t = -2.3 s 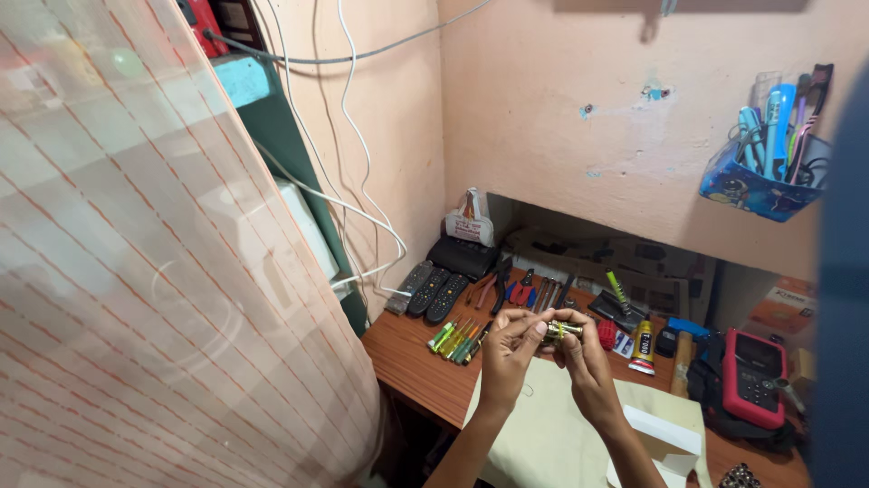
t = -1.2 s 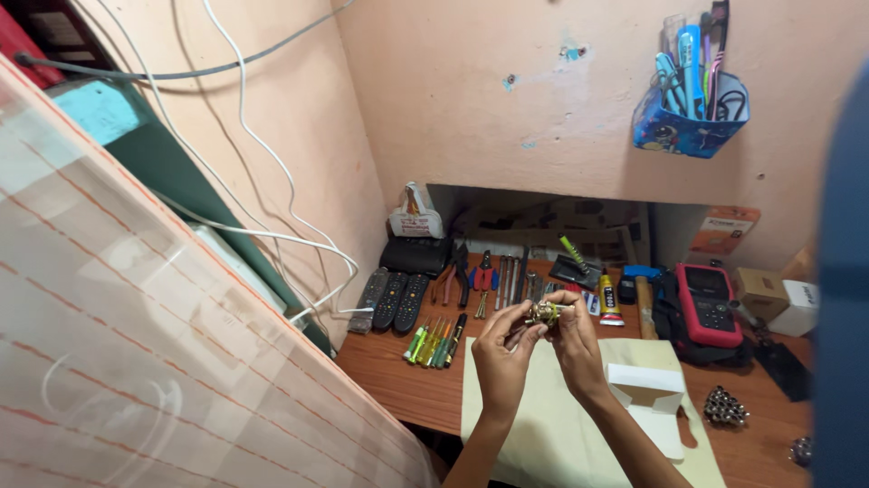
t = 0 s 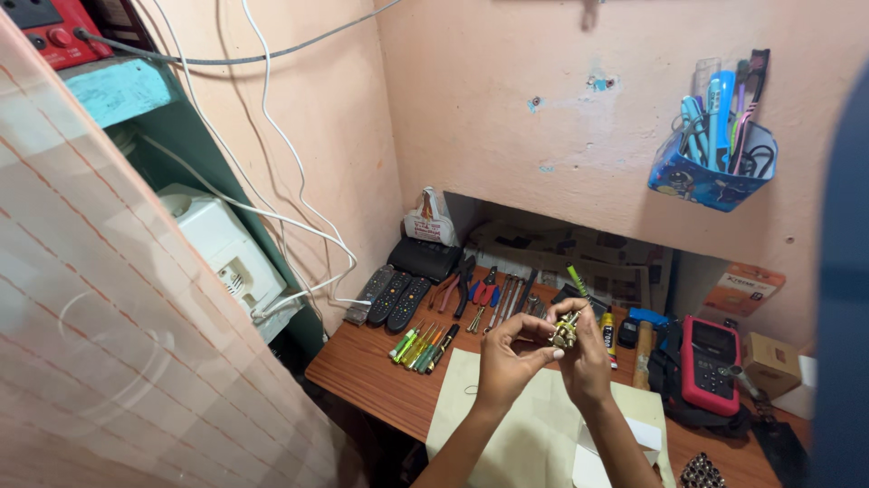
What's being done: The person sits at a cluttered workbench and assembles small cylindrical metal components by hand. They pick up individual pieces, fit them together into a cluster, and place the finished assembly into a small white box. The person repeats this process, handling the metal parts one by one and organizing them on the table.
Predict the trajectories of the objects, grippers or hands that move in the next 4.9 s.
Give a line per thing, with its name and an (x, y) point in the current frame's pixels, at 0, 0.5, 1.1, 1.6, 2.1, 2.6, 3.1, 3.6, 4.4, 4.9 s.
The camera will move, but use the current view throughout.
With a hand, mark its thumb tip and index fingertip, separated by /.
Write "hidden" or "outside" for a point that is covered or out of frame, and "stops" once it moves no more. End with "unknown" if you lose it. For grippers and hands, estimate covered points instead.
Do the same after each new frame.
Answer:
bundle of metal cylinders with yellow rubber band: (565, 332) (568, 330) (561, 327) (567, 331) (561, 330) (560, 327) (555, 327) (552, 323) (551, 324) (536, 301)
left hand: (562, 351)/(555, 331) (551, 344)/(547, 327) (555, 349)/(554, 335) (564, 358)/(560, 349) (558, 355)/(558, 350) (555, 350)/(553, 335) (552, 348)/(551, 336) (552, 343)/(539, 320) (547, 346)/(539, 306) (535, 332)/(524, 286)
right hand: (590, 309)/(560, 310) (545, 348)/(559, 300) (553, 342)/(549, 292) (614, 312)/(576, 311) (607, 302)/(572, 312) (606, 305)/(565, 310) (604, 304)/(560, 311) (592, 294)/(539, 301) (589, 299)/(553, 303) (533, 314)/(531, 275)

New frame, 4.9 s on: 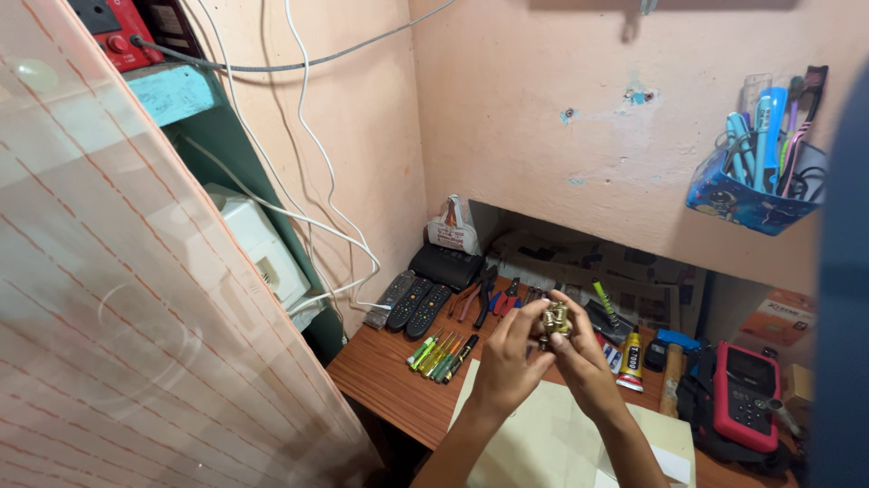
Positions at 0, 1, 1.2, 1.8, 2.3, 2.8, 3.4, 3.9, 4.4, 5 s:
bundle of metal cylinders with yellow rubber band: (557, 320) (562, 332) (564, 334) (567, 335) (560, 336) (564, 342) (556, 342) (556, 338) (551, 333) (549, 330)
left hand: (555, 352)/(546, 304) (555, 344)/(547, 321) (556, 346)/(549, 327) (566, 369)/(559, 332) (554, 367)/(556, 328) (566, 373)/(550, 343) (546, 353)/(542, 341) (554, 351)/(542, 333) (550, 355)/(542, 333) (540, 344)/(540, 324)
right hand: (553, 333)/(552, 292) (552, 347)/(552, 309) (550, 350)/(548, 310) (578, 336)/(569, 298) (579, 335)/(559, 306) (588, 333)/(565, 309) (577, 330)/(552, 310) (574, 329)/(555, 309) (568, 324)/(549, 310) (564, 326)/(549, 301)

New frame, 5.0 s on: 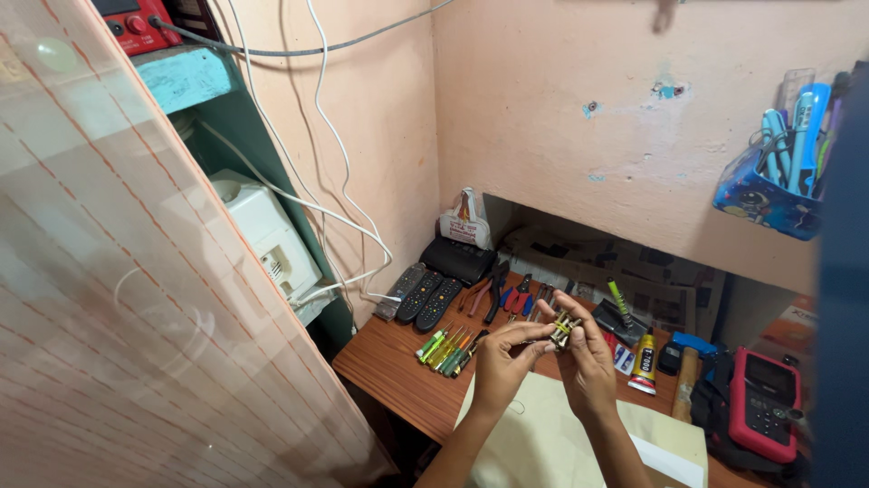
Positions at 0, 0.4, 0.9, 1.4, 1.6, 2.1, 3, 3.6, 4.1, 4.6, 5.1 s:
left hand: (553, 344)/(554, 323) (557, 346)/(555, 323) (543, 341)/(542, 321) (545, 340)/(545, 319) (538, 333)/(547, 325) (550, 328)/(562, 327) (557, 333)/(554, 323) (572, 342)/(561, 322) (563, 346)/(559, 321) (558, 343)/(559, 317) (567, 344)/(559, 324)
right hand: (578, 326)/(563, 299) (576, 321)/(569, 302) (574, 327)/(575, 300) (581, 334)/(582, 321) (575, 347)/(576, 319) (581, 368)/(577, 338) (571, 353)/(575, 337) (589, 331)/(589, 306) (612, 326)/(588, 305) (608, 330)/(588, 313) (607, 325)/(586, 318)

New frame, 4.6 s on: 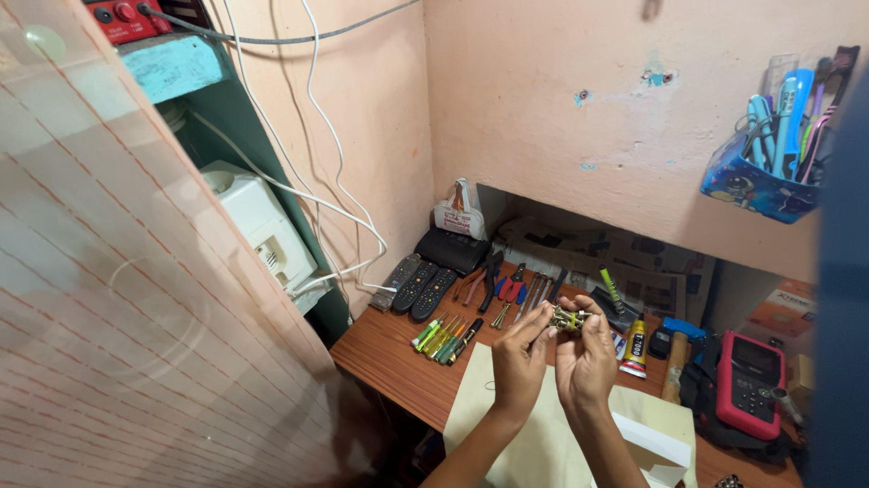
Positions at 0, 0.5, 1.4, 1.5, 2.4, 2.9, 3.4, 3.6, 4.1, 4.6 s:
bundle of metal cylinders with yellow rubber band: (569, 320) (567, 322) (570, 319) (569, 319) (553, 322) (560, 331) (548, 322) (545, 320) (542, 324) (531, 332)
left hand: (551, 329)/(551, 304) (560, 330)/(551, 311) (557, 317)/(556, 305) (558, 317)/(558, 304) (540, 310)/(550, 292) (546, 317)/(556, 298) (546, 324)/(539, 287) (547, 326)/(536, 287) (530, 308)/(535, 288) (519, 307)/(531, 296)
right hand: (600, 316)/(581, 300) (599, 312)/(579, 305) (600, 311)/(573, 308) (598, 310)/(574, 307) (573, 328)/(559, 312) (574, 334)/(569, 324) (571, 329)/(567, 311) (570, 325)/(563, 308) (562, 322)/(549, 308) (547, 336)/(536, 322)

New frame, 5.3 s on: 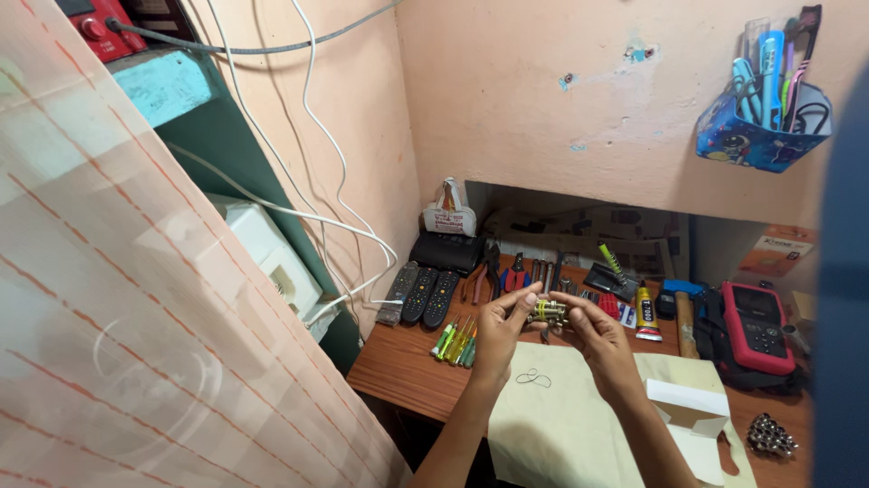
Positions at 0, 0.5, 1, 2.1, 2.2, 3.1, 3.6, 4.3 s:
bundle of metal cylinders with yellow rubber band: (547, 312) (566, 307) (579, 292) (567, 291) (567, 293) (585, 298) (589, 301) (588, 294)
left hand: (534, 294)/(541, 281) (553, 306)/(556, 277) (562, 289)/(557, 281) (546, 276)/(566, 274) (542, 279)/(564, 278) (562, 285)/(583, 286) (569, 287)/(589, 288) (573, 284)/(570, 290)
right hand: (573, 311)/(555, 297) (586, 315)/(573, 297) (597, 299)/(587, 288) (588, 295)/(576, 279) (583, 302)/(577, 280) (606, 296)/(595, 284) stops

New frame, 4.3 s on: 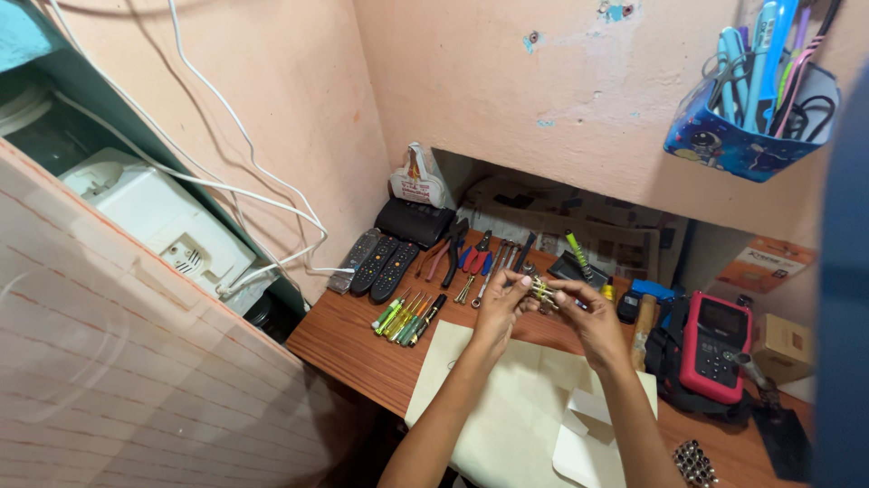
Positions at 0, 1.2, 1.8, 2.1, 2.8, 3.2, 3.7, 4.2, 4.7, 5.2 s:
bundle of metal cylinders with yellow rubber band: (542, 290) (515, 287) (491, 295) (480, 288) (482, 301) (519, 325) (519, 321) (522, 323) (524, 317) (525, 311)
left hand: (527, 278)/(525, 283) (505, 268)/(511, 267) (478, 299)/(479, 290) (472, 297)/(472, 285) (474, 312)/(477, 302) (515, 345)/(514, 332) (518, 341)/(515, 329) (519, 337)/(517, 323) (517, 328)/(521, 311) (524, 303)/(531, 290)
right hand: (559, 296)/(552, 285) (526, 296)/(528, 286) (492, 302)/(498, 283) (485, 293)/(490, 276) (493, 287)/(488, 285) (528, 316)/(525, 305) (526, 321)/(528, 305) (518, 336)/(533, 309) (518, 335)/(537, 302) (520, 329)/(538, 293)

